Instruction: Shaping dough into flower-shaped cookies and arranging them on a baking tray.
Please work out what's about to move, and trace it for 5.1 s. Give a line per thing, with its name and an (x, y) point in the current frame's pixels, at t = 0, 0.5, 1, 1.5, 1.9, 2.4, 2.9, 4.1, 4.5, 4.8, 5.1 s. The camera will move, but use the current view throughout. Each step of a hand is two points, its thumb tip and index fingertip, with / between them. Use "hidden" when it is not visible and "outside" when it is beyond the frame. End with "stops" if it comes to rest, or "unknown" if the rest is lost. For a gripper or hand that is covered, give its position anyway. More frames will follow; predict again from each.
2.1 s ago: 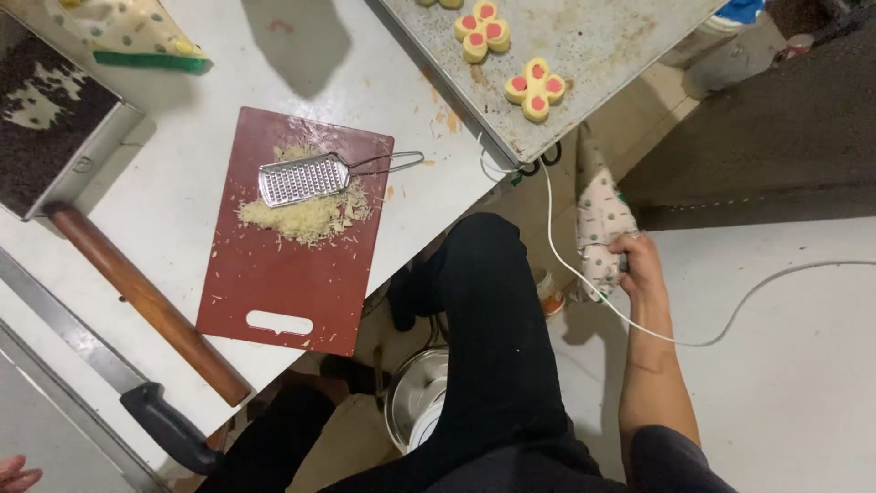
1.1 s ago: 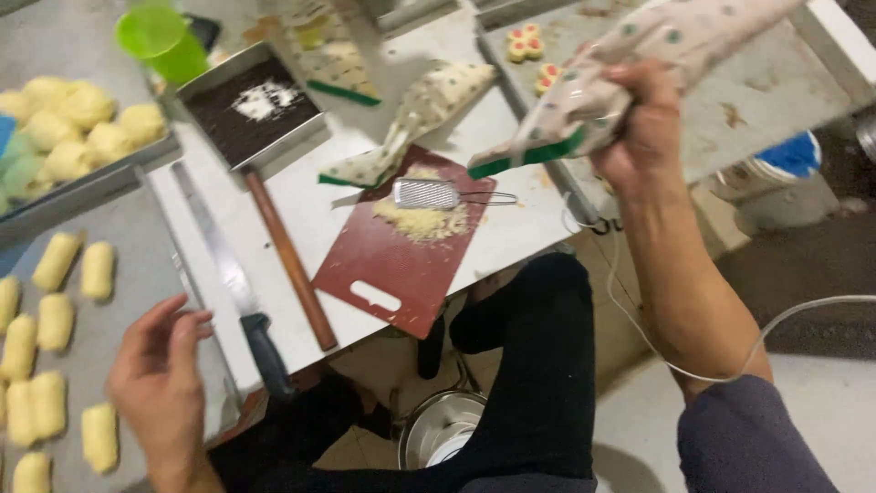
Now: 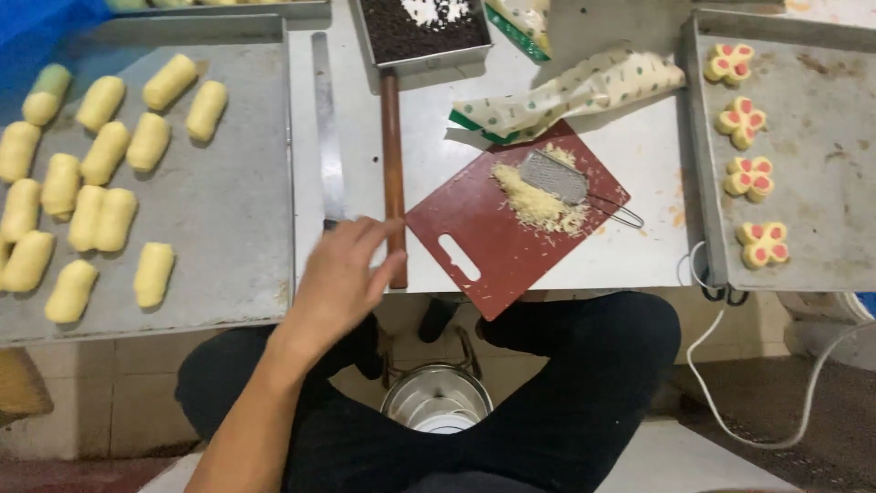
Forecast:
pinkish dotted piping bag: (640, 40) (707, 45) stops
small metal grater: (556, 178) (556, 178) (557, 184) (557, 179) (569, 172) (533, 198) (534, 238) (522, 209) (523, 213) (523, 220) (518, 220)
pile of grated cheese: (538, 204) (538, 204) (538, 204) (538, 204) (538, 204) (565, 189) (556, 187) stops
left hand: (403, 259)/(405, 230) (472, 308)/(465, 286) (474, 292)/(467, 286) (461, 292)/(466, 261) (463, 290)/(468, 262) (464, 290)/(469, 261) (466, 289)/(470, 261) (462, 266)/(452, 222) (461, 288)/(458, 251) (416, 313)/(420, 294) (310, 308)/(308, 288)

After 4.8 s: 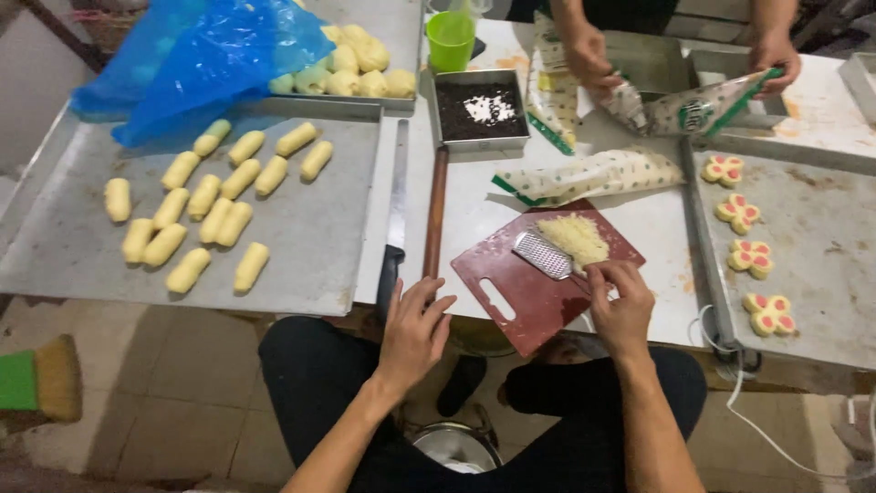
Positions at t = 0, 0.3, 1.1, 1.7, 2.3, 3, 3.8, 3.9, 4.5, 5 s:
small metal grater: (545, 256) (540, 259) (543, 251) (545, 249) (558, 234) (594, 255) (581, 242) (593, 235) stops
yellow filled dough roll: (250, 267) (250, 267) (364, 257) (498, 321) (495, 321) (497, 322) (497, 324) (495, 321) (512, 286) (528, 278)
pile of grated cheese: (575, 237) (575, 237) (575, 237) (575, 237) (583, 231) (580, 225) (589, 225) (579, 228) stops
left hand: (449, 316)/(454, 299) (367, 294)/(369, 276) (373, 273)/(372, 241) (504, 335)/(508, 313) (502, 331)/(505, 312) (506, 330)/(507, 312) (507, 332)/(507, 313) (506, 329)/(504, 308) (488, 293)/(484, 274) (517, 283)/(514, 265)
right hand: (590, 265)/(588, 270) (592, 263)/(589, 266) (596, 272)/(596, 264) (578, 283)/(589, 273) (590, 271)/(584, 254) (633, 275)/(625, 269) (607, 274)/(607, 265) (613, 269)/(617, 258) (579, 292)/(583, 281) (546, 279)/(554, 271)

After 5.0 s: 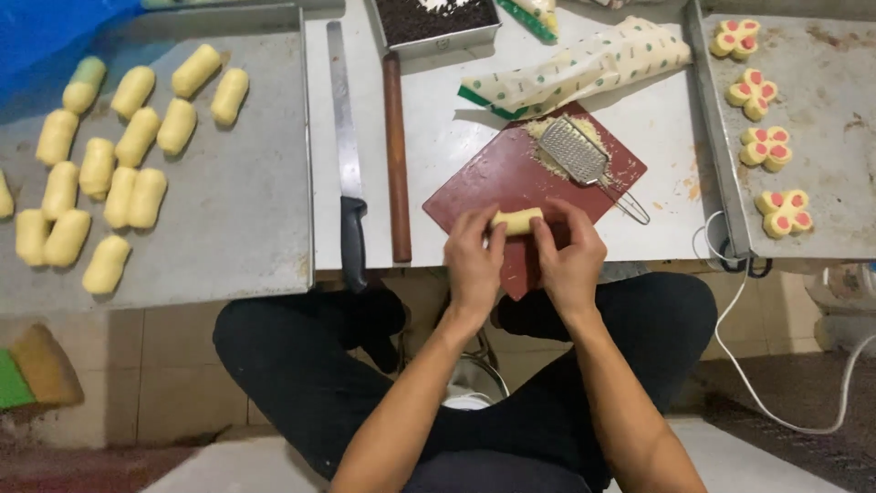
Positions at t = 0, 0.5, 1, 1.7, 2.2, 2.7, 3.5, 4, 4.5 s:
long black-handled knife: (348, 160) (348, 160) (348, 160) (348, 160) (373, 172) (557, 202) (594, 275) (593, 283) (565, 284)
left hand: (504, 229)/(498, 208) (515, 240)/(506, 218) (526, 235)/(517, 210) (443, 228)/(443, 204) (383, 266)/(381, 242) (537, 351)/(546, 317) (539, 227)/(536, 205) (537, 218)/(534, 194) (546, 226)/(530, 187)
right hand: (538, 220)/(545, 208) (542, 224)/(540, 214) (540, 221)/(541, 214) (458, 324)/(446, 314) (469, 323)/(457, 311) (550, 261)/(535, 246) (594, 358)/(616, 298) (595, 365)/(607, 308) (577, 368)/(582, 312)

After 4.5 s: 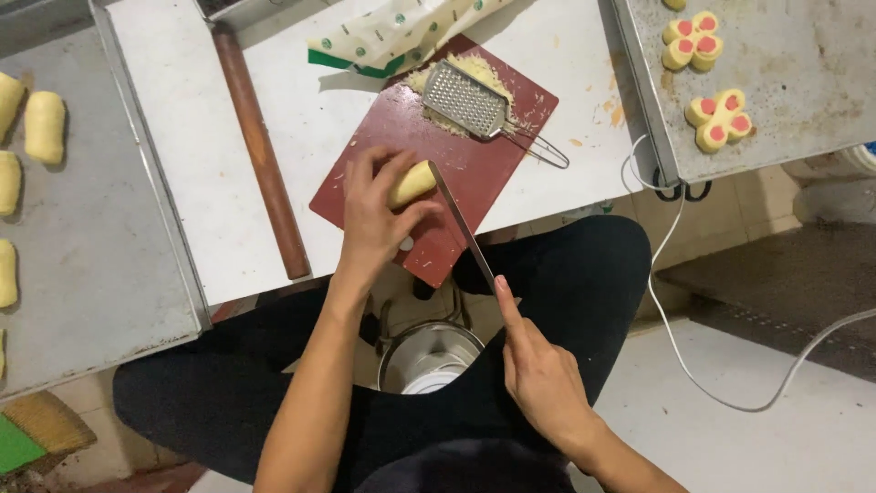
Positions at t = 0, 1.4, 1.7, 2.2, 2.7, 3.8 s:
long black-handled knife: (479, 257) (461, 251) (471, 269) (460, 265) (453, 257) (443, 264)
left hand: (441, 199)/(414, 156) (417, 190)/(406, 172) (416, 188)/(407, 176) (398, 200)/(387, 178) (404, 197)/(395, 179) (385, 200)/(376, 182)
right hand: (510, 342)/(502, 284) (499, 336)/(479, 275) (514, 355)/(491, 289) (499, 358)/(484, 291) (493, 352)/(472, 283) (481, 356)/(464, 290)

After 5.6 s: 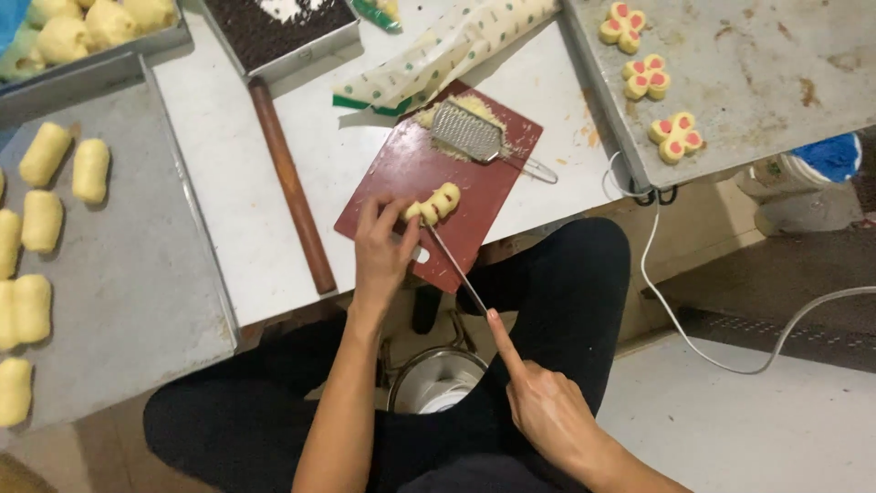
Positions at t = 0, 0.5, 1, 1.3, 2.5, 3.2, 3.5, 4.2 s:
long black-handled knife: (472, 293) (490, 250) (464, 248) (446, 175) (257, 205) stops
left hand: (416, 217)/(410, 200) (403, 236)/(396, 205) (399, 273)/(392, 243) (427, 325)/(431, 294) (289, 278)/(253, 248) (363, 233)/(347, 201) (365, 228)/(351, 197) (379, 235)/(371, 208)
right hand: (518, 385)/(495, 313) (515, 338)/(515, 268) (494, 328)/(490, 259) (460, 262)/(477, 188) (528, 186)/(549, 135) (515, 189)/(532, 139) (510, 190)/(527, 140) (499, 194)/(503, 154)

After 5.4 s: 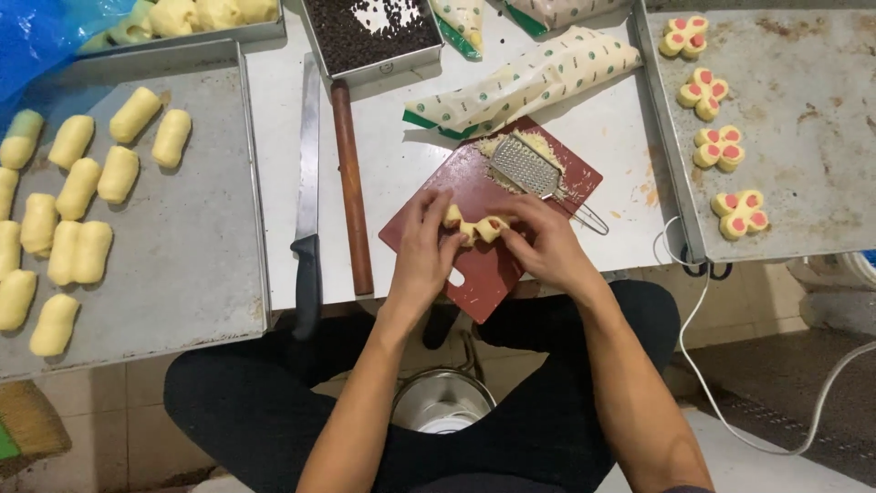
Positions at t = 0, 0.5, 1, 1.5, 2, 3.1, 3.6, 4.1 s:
left hand: (465, 232)/(455, 194) (481, 244)/(483, 230) (437, 227)/(440, 211) (434, 229)/(437, 210) (436, 230)/(437, 214) (437, 232)/(439, 213) (434, 228)/(433, 213) (462, 218)/(460, 203)
right hand: (500, 233)/(484, 210) (509, 224)/(496, 205) (495, 223)/(496, 192) (499, 223)/(491, 204) stops

